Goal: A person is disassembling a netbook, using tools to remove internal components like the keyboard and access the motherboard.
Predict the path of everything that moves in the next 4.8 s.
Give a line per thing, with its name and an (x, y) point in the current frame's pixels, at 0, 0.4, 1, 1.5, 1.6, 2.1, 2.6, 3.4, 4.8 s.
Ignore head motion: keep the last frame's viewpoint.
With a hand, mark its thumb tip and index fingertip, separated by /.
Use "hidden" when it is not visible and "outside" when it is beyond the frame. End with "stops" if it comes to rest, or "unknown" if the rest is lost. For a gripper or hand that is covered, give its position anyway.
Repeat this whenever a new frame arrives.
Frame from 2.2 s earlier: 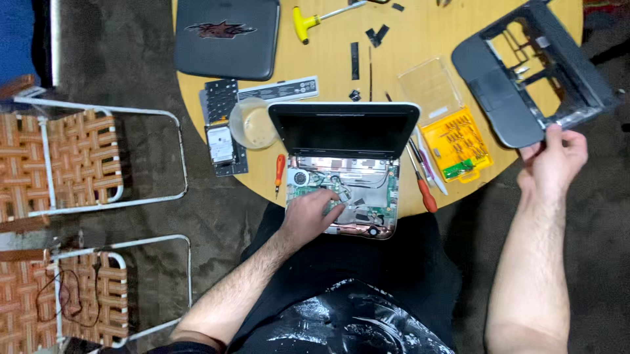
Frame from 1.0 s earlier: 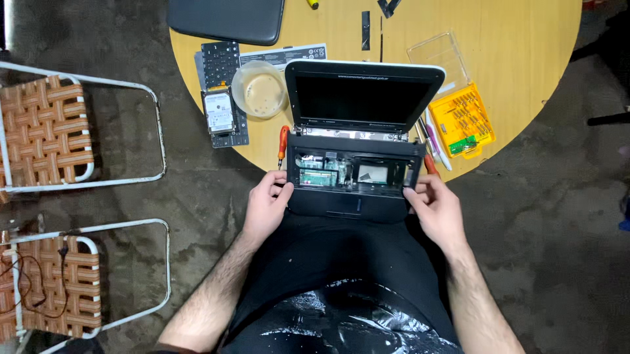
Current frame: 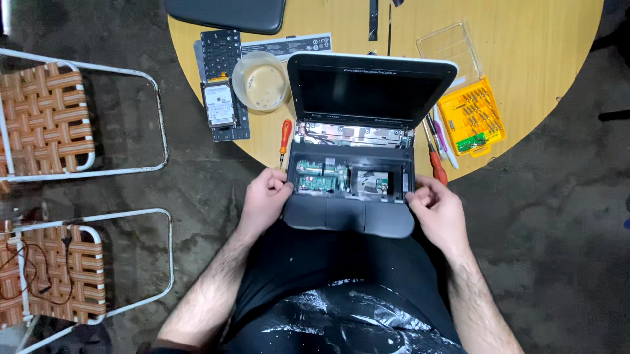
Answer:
black palmrest cover: (350, 189) (348, 202) (349, 167) (352, 167) (352, 167) (352, 167) (351, 165) (352, 166) (356, 168)
left hand: (287, 186)/(286, 181) (287, 204)/(287, 196) (291, 184)/(288, 161) (295, 184)/(293, 159) (294, 183)/(293, 159) (294, 186)/(292, 157) (297, 184)/(293, 155) (346, 176)/(343, 160) (350, 170)/(351, 161)
right hand: (409, 198)/(414, 181) (408, 211)/(412, 192) (405, 182)/(414, 162) (407, 180)/(416, 160) (407, 179)/(415, 159) (406, 181)/(417, 158) (402, 177)/(411, 160) (368, 174)/(366, 165) (364, 176)/(368, 158)

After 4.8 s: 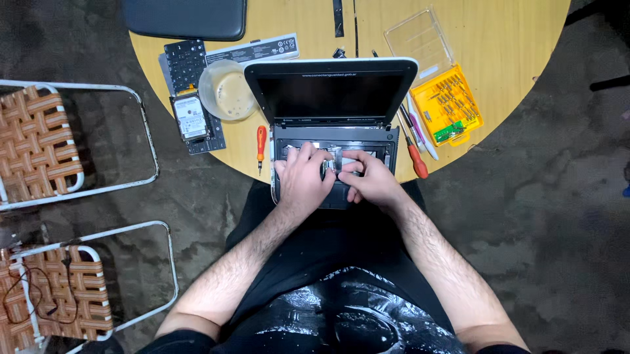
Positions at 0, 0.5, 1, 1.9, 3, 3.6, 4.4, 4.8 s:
left hand: (329, 170)/(329, 160) (333, 166)/(332, 161) (329, 159)/(327, 149) (289, 172)/(285, 170) (273, 169)/(270, 172) (275, 168)/(271, 170) (270, 154)/(267, 147) (252, 67)/(266, 69)
right hand: (342, 175)/(347, 156) (341, 177)/(347, 155) (341, 181)/(347, 157) (352, 174)/(343, 163) (387, 172)/(395, 161) (388, 172)/(396, 159) (385, 174)/(395, 152) (375, 200)/(392, 157)

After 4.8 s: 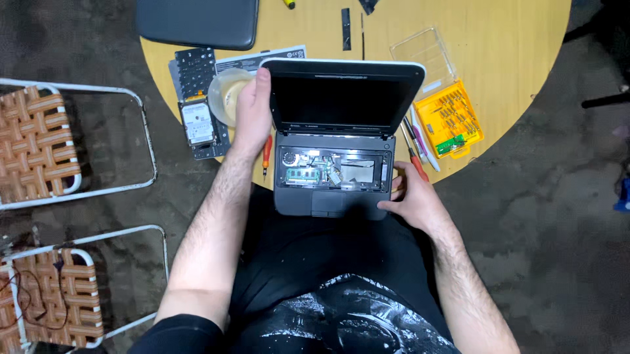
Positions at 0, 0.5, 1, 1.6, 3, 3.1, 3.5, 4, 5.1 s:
small orange screwdriver: (267, 154) (267, 154) (267, 154) (267, 154) (267, 154) (267, 154) (267, 154) (267, 154) (285, 161)
left hand: (262, 77)/(274, 79) (266, 45)/(284, 56) (263, 81)/(255, 64) (278, 190)/(276, 175) (277, 196)/(274, 173) (278, 196)/(274, 174) (281, 200)/(274, 173) (327, 175)/(327, 165) (274, 181)/(271, 180)
right hand: (377, 210)/(394, 168) (379, 209)/(388, 167) (381, 203)/(390, 160) (388, 199)/(396, 176) (375, 188)/(371, 163) (354, 184)/(344, 167) (338, 174)/(336, 167) (341, 173)/(336, 165) (336, 205)/(328, 185)

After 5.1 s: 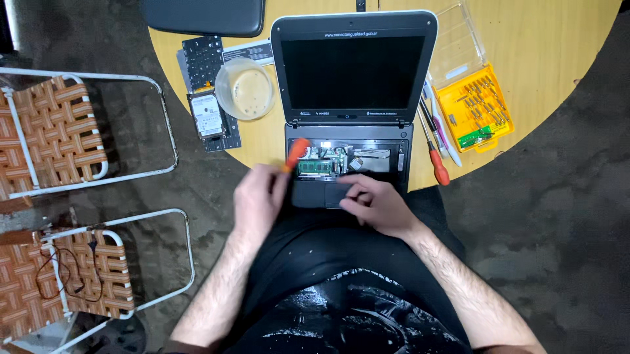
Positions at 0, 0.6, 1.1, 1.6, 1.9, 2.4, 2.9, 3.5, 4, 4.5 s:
small orange screwdriver: (293, 157) (384, 172) (385, 165) (341, 162) (341, 159) (378, 154) (377, 171) (371, 170) (366, 169) (365, 169)
left hand: (284, 176)/(280, 175) (339, 167)/(341, 163) (336, 176)/(337, 177) (331, 183)/(326, 183) (331, 181)/(336, 176) (332, 179)/(340, 168) (331, 180)/(338, 169) (337, 186)/(340, 167) (338, 188)/(339, 172) (342, 199)/(339, 171)
right hand: (346, 203)/(339, 182) (376, 168)/(374, 165) (371, 161)/(367, 164) (342, 167)/(339, 160) (341, 166)/(340, 159) (365, 157)/(363, 166) (362, 173)/(366, 165) (360, 173)/(364, 165) stops

